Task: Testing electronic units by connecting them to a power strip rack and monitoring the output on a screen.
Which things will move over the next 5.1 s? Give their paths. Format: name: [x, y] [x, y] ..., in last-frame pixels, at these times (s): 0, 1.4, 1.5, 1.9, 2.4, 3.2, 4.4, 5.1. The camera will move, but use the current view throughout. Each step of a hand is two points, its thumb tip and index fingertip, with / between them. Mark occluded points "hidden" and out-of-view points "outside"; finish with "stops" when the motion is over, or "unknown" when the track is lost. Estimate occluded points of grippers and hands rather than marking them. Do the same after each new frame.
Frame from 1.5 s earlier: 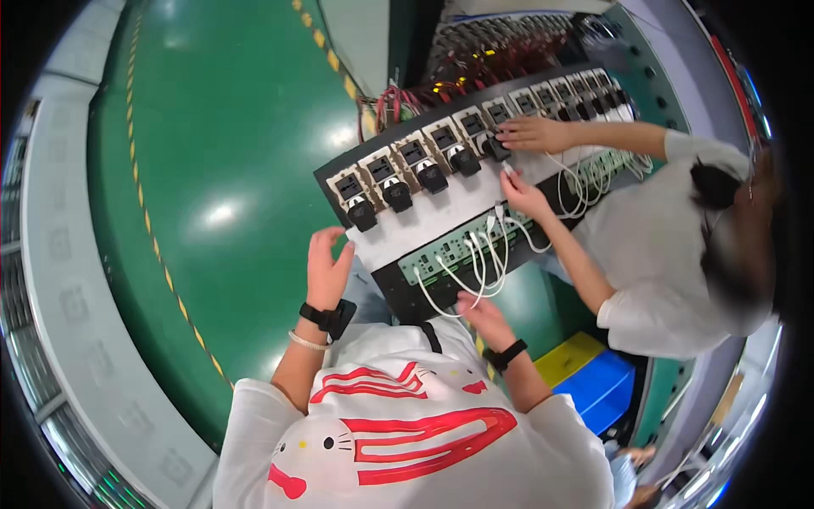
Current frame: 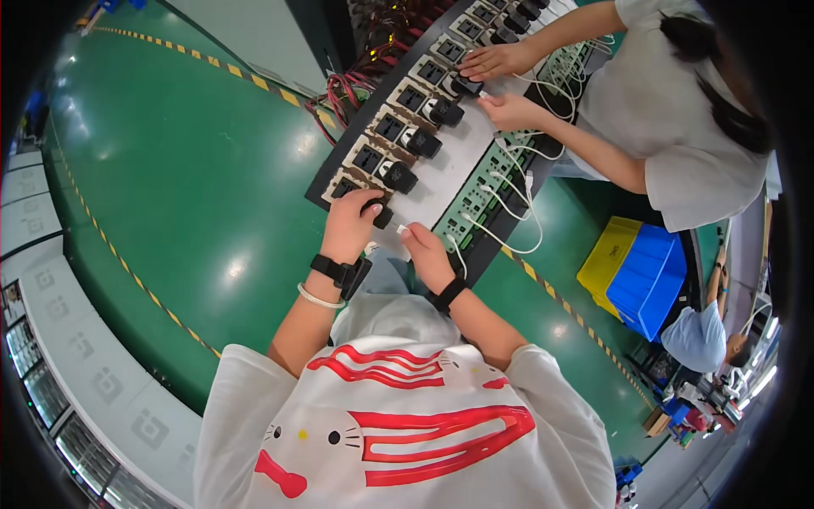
white USB cable: [462, 267] [430, 292] stops
white USB cable: [519, 251] [560, 251] [527, 274] [468, 231] [471, 245] [475, 246] [442, 268] [442, 268]
white USB cable: [519, 218] [519, 218] [519, 218] [519, 218] [519, 218] [519, 218] [533, 228] [494, 189]
left hand: [376, 207]/[378, 194] [386, 173]/[375, 156] [396, 171]/[385, 157] [396, 171]/[386, 160] [395, 172]/[388, 161] [396, 174]/[388, 162] [392, 167]/[381, 151] [420, 139]/[411, 127]
right hand: [404, 233]/[402, 240] [604, 230]/[593, 225] [554, 226]/[537, 227] [419, 190]/[416, 201] [426, 192]/[420, 200] [422, 192]/[420, 201] [572, 247]/[569, 248] [438, 158]/[434, 168]

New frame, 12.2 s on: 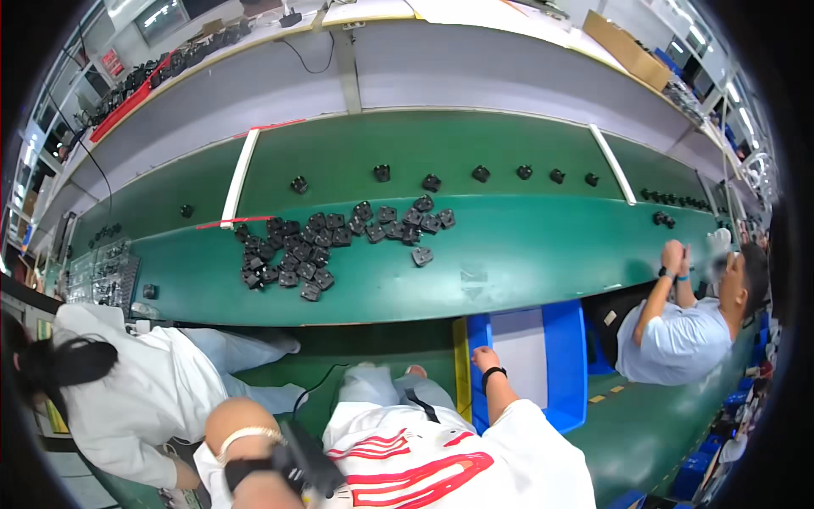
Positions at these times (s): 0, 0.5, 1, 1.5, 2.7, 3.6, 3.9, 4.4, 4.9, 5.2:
black plug-in charger: hidden hidden hidden hidden hidden [191, 486] [152, 424] [143, 415] [145, 420] [140, 424]
black plug-in charger: hidden hidden hidden hidden hidden outside outside [176, 503] [167, 499] [161, 495]
black plug-in charger: hidden hidden hidden hidden hidden outside [196, 508] [174, 496] [164, 492] [157, 487]
black plug-in charger: hidden hidden hidden hidden hidden outside outside outside [176, 506] [170, 502]
left hand: outside [283, 219]/[273, 211] [373, 187]/[360, 172] [355, 176]/[345, 165] outside/[291, 499] outside outside/[192, 508] [175, 508]/[171, 497] [167, 505]/[162, 492] [160, 501]/[155, 487]
right hand: [474, 349]/[474, 351] [479, 275]/[469, 282] [421, 197]/[435, 184] [425, 184]/[431, 167] outside [187, 479]/[184, 479] [151, 421]/[149, 416] [148, 418]/[140, 408] [152, 420]/[140, 414] [152, 457]/[144, 444]

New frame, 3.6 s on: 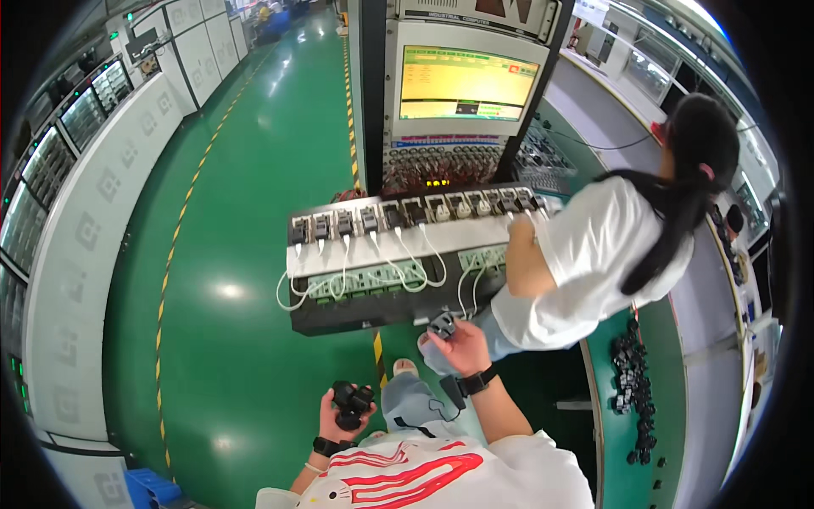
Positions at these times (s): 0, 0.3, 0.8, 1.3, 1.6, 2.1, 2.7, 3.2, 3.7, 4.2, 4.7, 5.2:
black plug-in charger: [443, 326] [461, 238] [448, 214] stops
black plug-in charger: [346, 394] [359, 312] [353, 266] [348, 247] [355, 239] [473, 210] [468, 218] [466, 210] stops
black plug-in charger: [362, 398] [376, 313] [372, 267] [367, 247] [374, 237] [363, 243] [370, 243] [393, 251] [497, 212] [487, 210] stops
black plug-in charger: [347, 419] [362, 332] [357, 283] [350, 261] [356, 251] [361, 260] [365, 261] [371, 266] [378, 270] [381, 248] [405, 248] [516, 203]
left hand: [326, 388]/[350, 386] [341, 304]/[366, 302] [337, 261]/[362, 259] [333, 243]/[360, 241] [340, 234]/[366, 231] [347, 241]/[379, 245] [366, 243]/[377, 248] [404, 263]/[394, 239] [389, 259]/[397, 265] [371, 249]/[384, 248] [402, 267]/[403, 251] [388, 277]/[392, 265]
right hand: [456, 322]/[444, 312] [467, 240]/[466, 233] [447, 222]/[454, 210] [446, 229]/[448, 210] [420, 236]/[427, 220] [469, 211]/[476, 200] [468, 223]/[469, 206] [406, 249]/[397, 242] [495, 211]/[506, 207] [486, 216]/[495, 200] [407, 256]/[400, 256] [515, 213]/[528, 210]

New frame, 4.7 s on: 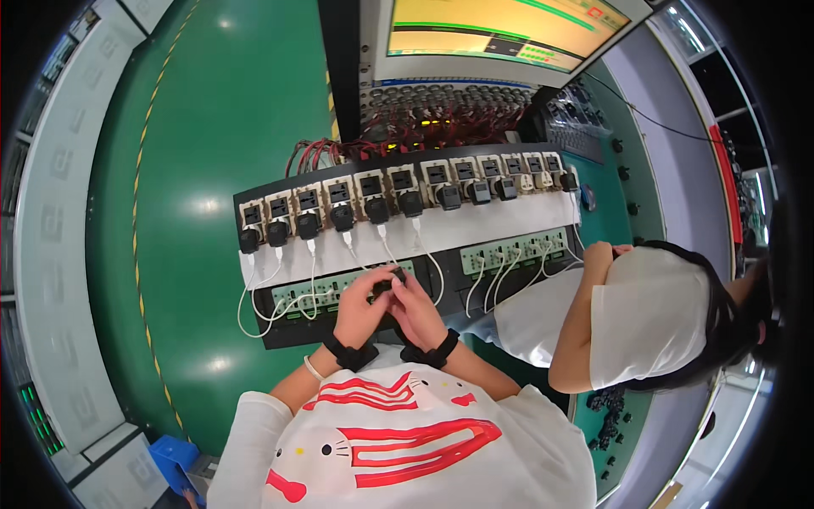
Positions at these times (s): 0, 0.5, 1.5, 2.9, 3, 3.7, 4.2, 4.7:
black plug-in charger: [392, 280] [545, 192] hidden hidden hidden [529, 187] stops
black plug-in charger: hidden hidden hidden hidden [507, 381] [428, 293] [515, 230] [572, 195]
left hand: [387, 294]/[389, 269] [369, 306]/[374, 287] [375, 313]/[379, 311] [480, 382]/[482, 364] [482, 382]/[486, 360] [432, 288]/[428, 284] [408, 248]/[415, 239] [370, 241]/[379, 238]
right hand: [394, 280]/[384, 268] [539, 192]/[554, 188] [451, 335]/[455, 323] [536, 385]/[534, 385] [514, 379]/[511, 365] [419, 306]/[451, 279] [506, 228]/[515, 229] [564, 193]/[578, 193]

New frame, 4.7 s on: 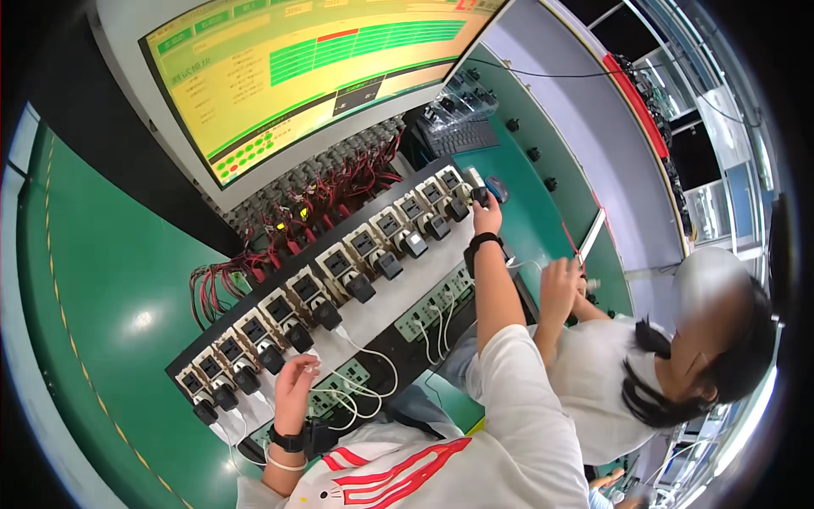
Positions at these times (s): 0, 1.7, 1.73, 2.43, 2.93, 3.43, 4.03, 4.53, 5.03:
white USB cable: [429, 352] [391, 342] [389, 343] [383, 333] [390, 342] [406, 364] stops
white USB cable: [441, 344] [441, 344] [441, 344] [441, 344] [441, 344] [442, 358] [443, 375] [512, 348] [414, 342]
left hand: [308, 371]/[314, 361] [356, 281]/[349, 264] [356, 281]/[348, 263] [355, 283]/[349, 265] [353, 279]/[348, 263] [352, 278]/[346, 263] [354, 278]/[347, 260] [386, 256]/[374, 245] [384, 258]/[374, 246]
right hand: [472, 200]/[486, 192] [374, 298]/[368, 306] [372, 298]/[366, 304] [366, 302]/[363, 308] [359, 297]/[358, 303] [376, 295]/[381, 290] [426, 363]/[415, 352] [481, 308]/[475, 303] [391, 277]/[385, 287]

